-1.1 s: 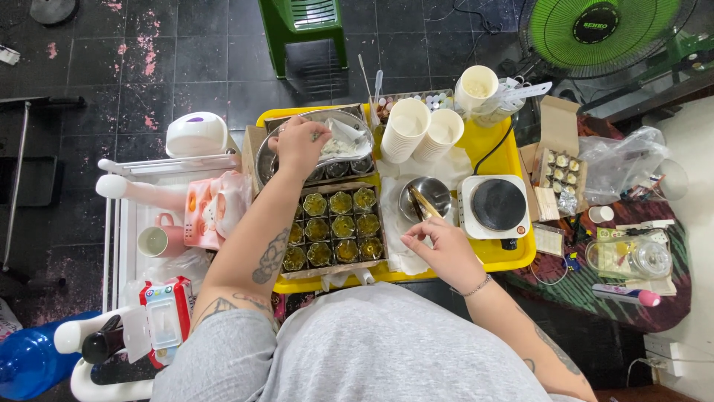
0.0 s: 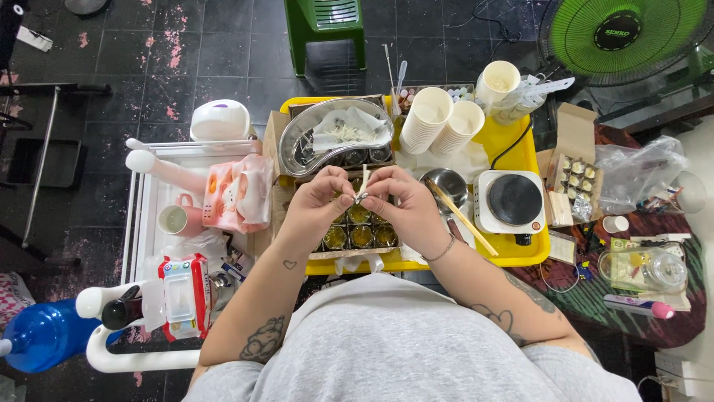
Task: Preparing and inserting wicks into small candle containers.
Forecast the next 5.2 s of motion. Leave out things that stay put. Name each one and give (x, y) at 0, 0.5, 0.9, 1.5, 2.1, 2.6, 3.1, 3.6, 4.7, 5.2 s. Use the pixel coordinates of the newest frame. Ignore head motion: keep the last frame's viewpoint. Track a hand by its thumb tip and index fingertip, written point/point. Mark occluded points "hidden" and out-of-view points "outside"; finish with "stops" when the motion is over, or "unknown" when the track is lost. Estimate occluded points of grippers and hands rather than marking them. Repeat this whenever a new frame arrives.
short white candle wick with metal tab: (358, 197) (351, 204) (334, 211) (331, 199) (301, 222) (331, 230) (345, 227) (341, 199) (335, 187) (335, 188)
short white candle wick with metal tab: (365, 181) (356, 194) (349, 213) (369, 172) (336, 144) hidden hidden hidden hidden hidden
left hand: (353, 199)/(351, 198) (342, 206)/(341, 206) (327, 211)/(324, 213) (312, 207)/(311, 208) (288, 231)/(287, 231) (317, 231)/(319, 232) (331, 224)/(344, 218) (290, 212)/(296, 203) (270, 222)/(276, 215) (272, 222)/(278, 214)
right hand: (364, 206)/(366, 199) (369, 214)/(372, 208) (370, 217)/(371, 221) (386, 179)/(387, 181) (342, 139)/(348, 132) (340, 234)/(337, 217) (353, 233)/(358, 224) (339, 196)/(349, 194) (336, 189)/(343, 189) (336, 190)/(341, 190)

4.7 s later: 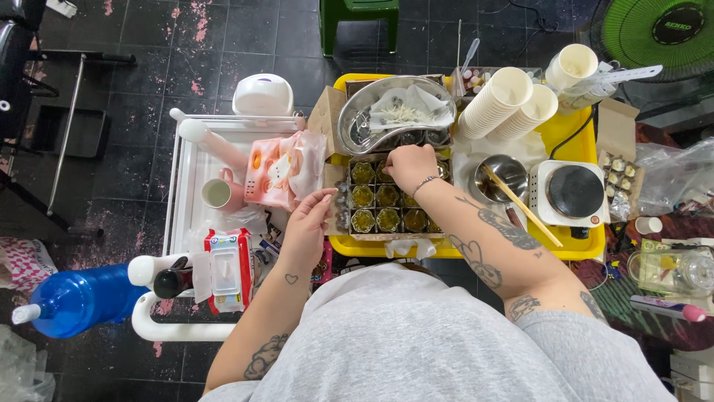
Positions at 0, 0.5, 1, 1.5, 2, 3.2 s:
curved white candle wick with metal tab: hidden hidden hidden hidden (397, 108) (407, 173)
left hand: (327, 199)/(332, 192) (329, 199)/(335, 192) (328, 196)/(335, 188) (329, 197)/(336, 189) (333, 197)/(339, 191) (395, 181)/(397, 169)
right hand: (386, 172)/(393, 173) (387, 173)/(391, 172) (392, 159)/(400, 157) (416, 114)/(417, 108) (398, 109)/(401, 104) (420, 168)/(426, 164)

